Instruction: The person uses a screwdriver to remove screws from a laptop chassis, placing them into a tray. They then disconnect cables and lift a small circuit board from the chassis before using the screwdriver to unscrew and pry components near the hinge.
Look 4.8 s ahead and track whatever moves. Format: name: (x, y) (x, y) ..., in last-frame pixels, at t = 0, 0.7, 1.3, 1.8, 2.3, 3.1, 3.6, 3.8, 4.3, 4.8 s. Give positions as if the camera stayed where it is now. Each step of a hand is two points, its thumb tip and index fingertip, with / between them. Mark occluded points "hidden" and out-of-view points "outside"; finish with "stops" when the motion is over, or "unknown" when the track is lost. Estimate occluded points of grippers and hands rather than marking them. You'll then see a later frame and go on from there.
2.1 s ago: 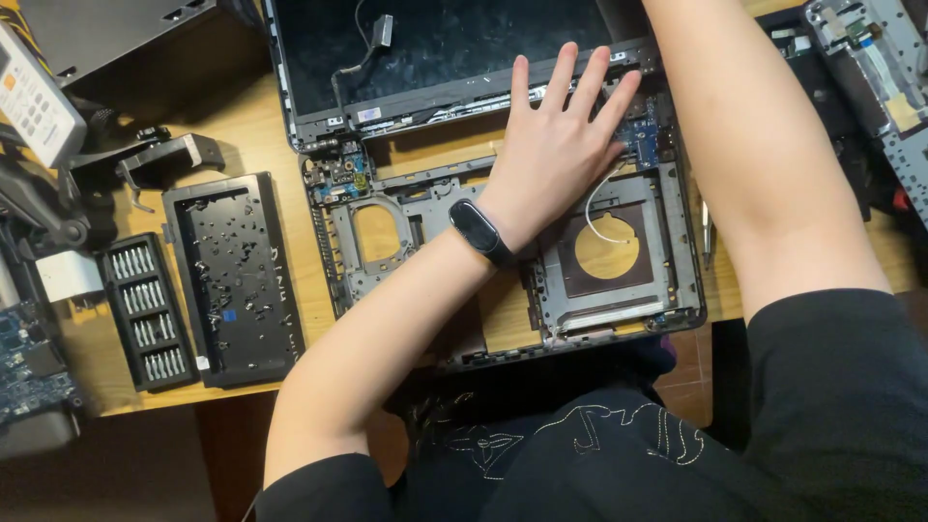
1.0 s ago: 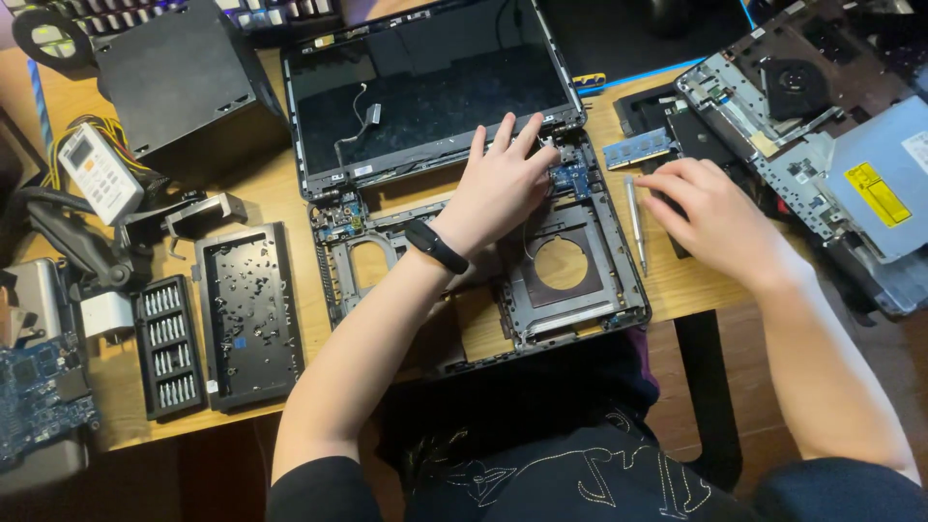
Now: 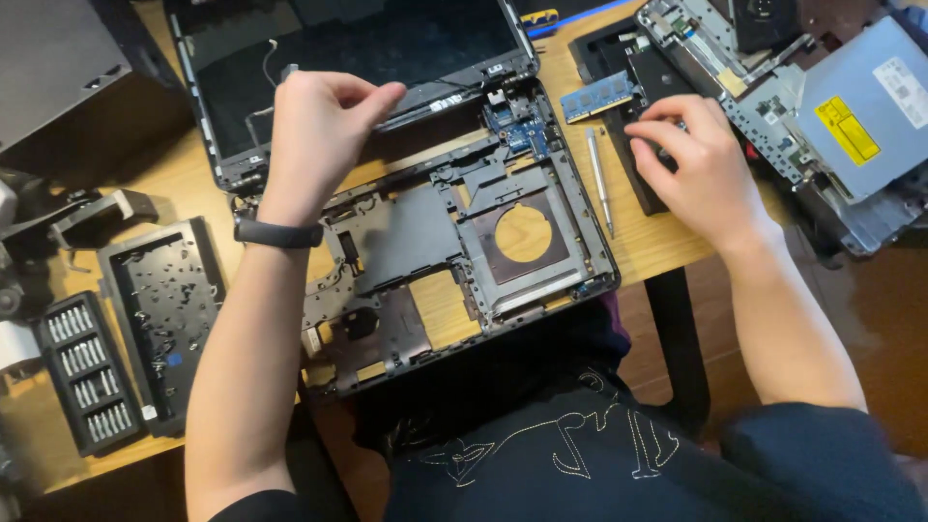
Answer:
silver precision screwdriver: (599, 178) (601, 171) (701, 135) (741, 153) (759, 157) (629, 295) (623, 312) (621, 319) (607, 320) (607, 325)
white antenna cable: (423, 107) (419, 111) (405, 135) stops
left hand: (402, 94)/(391, 96) (395, 71)/(365, 89) (553, 159)/(532, 160) (592, 139)/(589, 142) (603, 162)/(584, 165) (528, 315)/(534, 300) (524, 320)/(528, 304) (526, 322)/(532, 306) (521, 325)/(525, 309) (535, 336)/(534, 324)
right hand: (638, 148)/(635, 134) (591, 174)/(612, 170) (736, 138)/(720, 135) (760, 163)/(753, 156) (784, 162)/(777, 152) (653, 284)/(648, 272) (648, 300)/(645, 283) (641, 306)/(641, 286) (613, 318)/(601, 295) (616, 326)/(600, 312)

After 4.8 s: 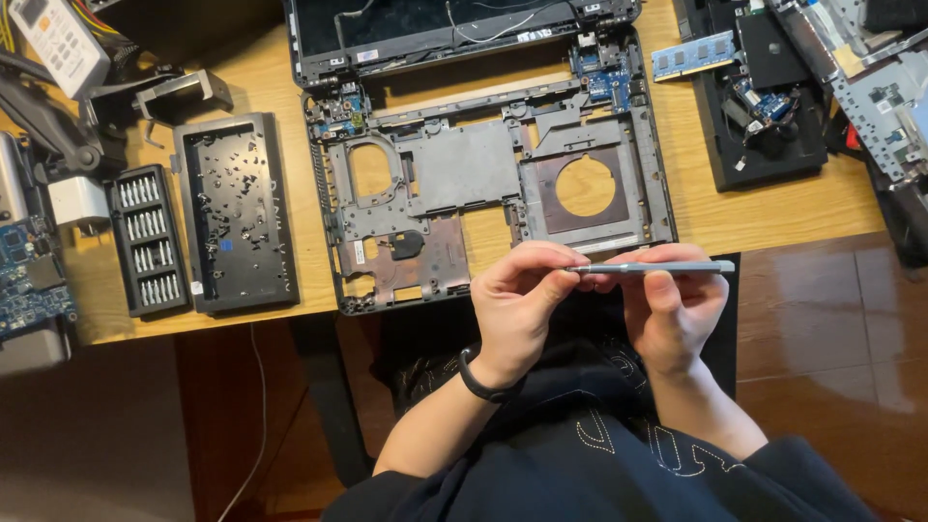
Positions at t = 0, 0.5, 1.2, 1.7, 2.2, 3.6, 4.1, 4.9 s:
silver precision screwdriver: (652, 267) (657, 275) (709, 246) (783, 29) outside outside stops
white antenna cable: (490, 36) (490, 36) (490, 36) (556, 35) (605, 35) hidden hidden hidden
thin black antenna wire: hidden hidden hidden hidden (625, 7) (500, 56) stops
left hand: (570, 273)/(571, 261) (571, 274)/(571, 260) (567, 258)/(579, 233) (559, 38)/outside (576, 55)/outside (540, 46)/(547, 46) stops
right hand: (656, 278)/(640, 266) (653, 278)/(647, 266) (704, 244)/(696, 233) (775, 38)/(775, 27) outside/(702, 3) outside outside (646, 1)/outside

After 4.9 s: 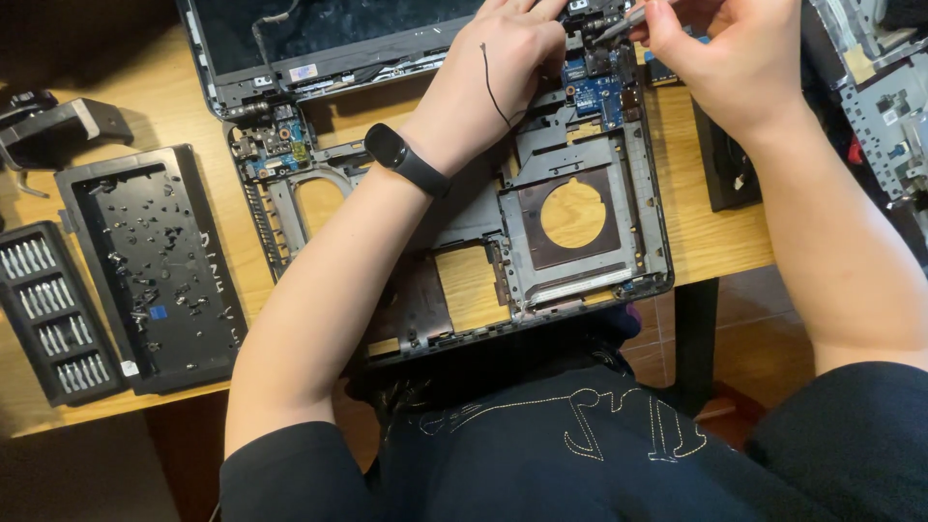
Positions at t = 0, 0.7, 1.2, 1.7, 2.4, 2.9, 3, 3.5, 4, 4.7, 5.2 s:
silver precision screwdriver: (645, 13) (677, 20) (677, 18) (669, 17) (674, 11) (685, 28) (687, 28) (690, 21) (684, 22) (661, 22) (666, 12)
thin black antenna wire: (492, 93) (495, 91) (493, 93) (491, 94) (500, 102) (487, 107) (489, 112) (484, 114) stops
right hand: (664, 14)/(654, 5) (681, 30)/(678, 27) (673, 29)/(675, 29) (666, 29)/(662, 22) (654, 43)/(654, 23) (671, 51)/(661, 25) (672, 53)/(666, 26) (679, 42)/(681, 11) (674, 41)/(671, 18) (657, 30)/(650, 8) (645, 25)/outside

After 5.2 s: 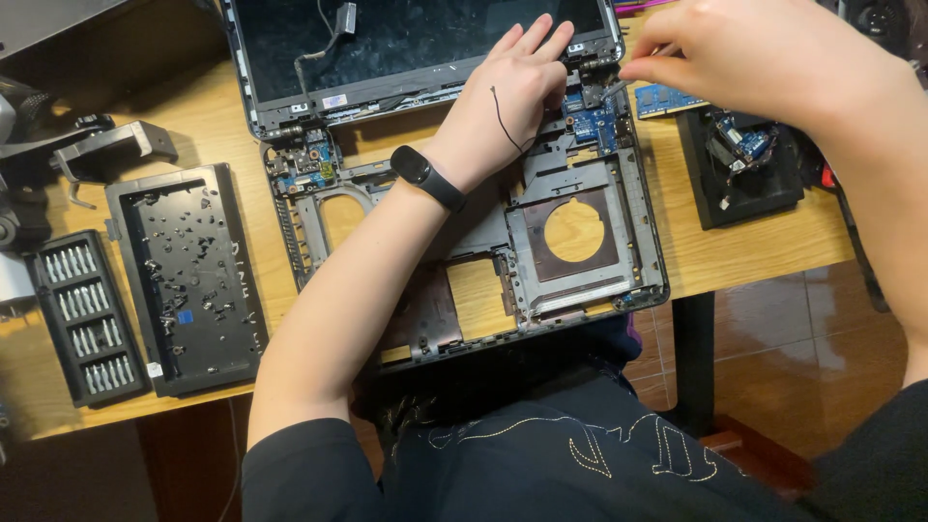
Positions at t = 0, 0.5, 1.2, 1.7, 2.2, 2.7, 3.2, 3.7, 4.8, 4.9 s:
silver precision screwdriver: (650, 62) (661, 61) (641, 72) (642, 67) (637, 72) (645, 61) (642, 58) (694, 58) (689, 57) (707, 53)
thin black antenna wire: (502, 123) (514, 125) (529, 126) (507, 131) stops
left hand: (532, 100)/(541, 102) (533, 97)/(542, 100) (535, 92)/(552, 93) (531, 96)/(582, 39) (536, 100)/(590, 40) (538, 99)/(590, 41) (581, 114)/(595, 44) (588, 97)/(589, 40) (590, 85)/(589, 39) (594, 82)/(590, 39)
right hand: (632, 72)/(639, 53) (642, 82)/(646, 61) (639, 80)/(648, 65) (645, 81)/(635, 64) (639, 73)/(652, 63) (647, 73)/(636, 55) (637, 64)/(635, 45) (684, 71)/(680, 47) (683, 69)/(690, 49) (699, 66)/(701, 45)

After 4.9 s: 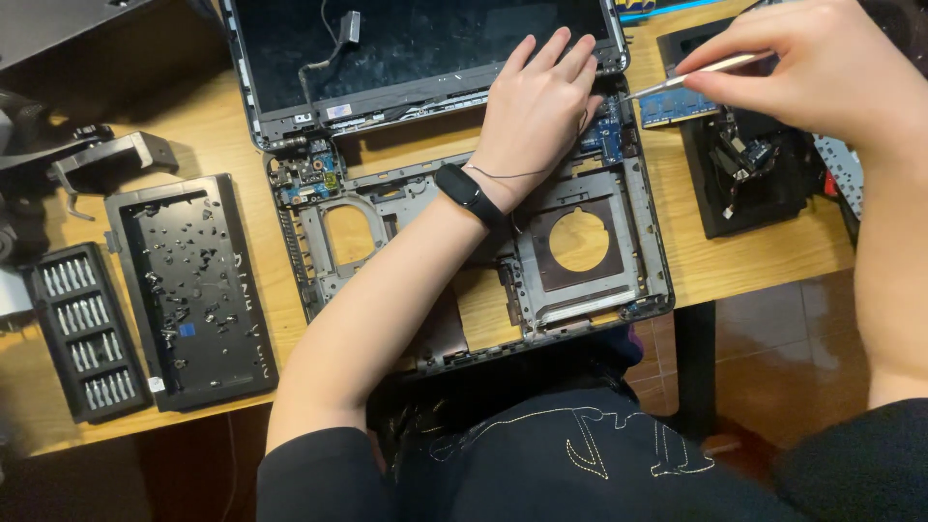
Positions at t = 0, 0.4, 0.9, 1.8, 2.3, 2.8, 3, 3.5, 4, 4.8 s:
silver precision screwdriver: (699, 74) (723, 87) (787, 87) (657, 224) (652, 228) (654, 237) (654, 239) (666, 244) (662, 255) (677, 249)
white antenna cable: hidden (597, 173) (595, 179) (588, 202) stops
thin black antenna wire: (508, 175) (535, 163) hidden hidden hidden hidden hidden hidden hidden (510, 148)
left hand: (591, 102)/(587, 62) (627, 139)/(630, 89) (619, 71)/(623, 45) (561, 264)/(561, 248) (565, 266)/(568, 249) (564, 270)/(570, 253) (575, 273)/(577, 257) (591, 293)/(599, 275) (593, 302)/(595, 289) (579, 283)/(581, 263)
right hand: (692, 87)/(693, 66) (716, 97)/(713, 77) (789, 92)/(784, 75) (679, 221)/(662, 211) (673, 231)/(656, 215) (681, 243)/(661, 224) (675, 241)/(658, 224) (647, 260)/(619, 246) (639, 270)/(614, 261) (634, 261)/(614, 249)

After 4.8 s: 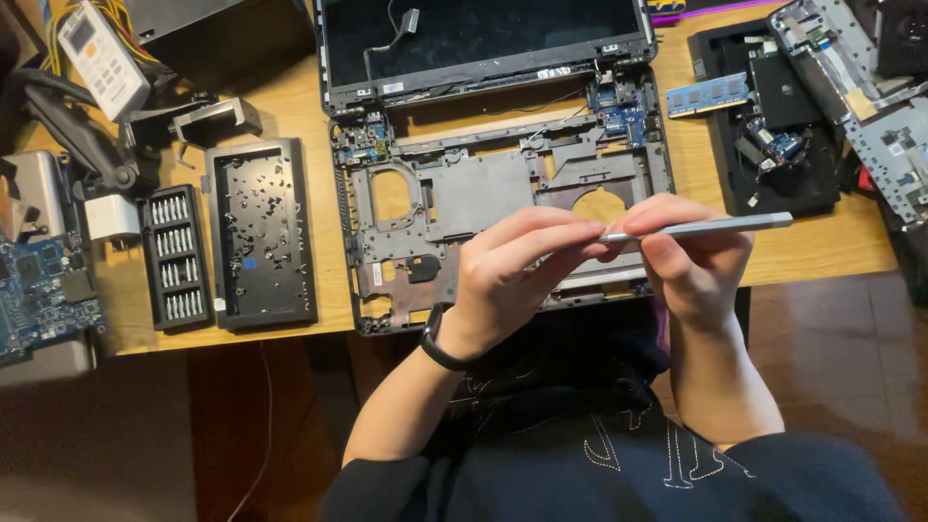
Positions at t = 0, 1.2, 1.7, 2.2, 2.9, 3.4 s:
silver precision screwdriver: (696, 228) (696, 237) (696, 230) (788, 191) (819, 62) (762, 35)
thin black antenna wire: (534, 107) (534, 107) (534, 107) (534, 107) outside hidden
left hand: (593, 247)/(593, 223) (596, 256)/(595, 231) (598, 254)/(595, 229) (594, 221)/(594, 174) (590, 83)/(624, 46) (584, 110)/(623, 63)
right hand: (652, 237)/(635, 227) (649, 235)/(634, 232) (650, 235)/(633, 233) (737, 188)/(716, 187) (766, 69)/(750, 76) (713, 56)/(708, 57)

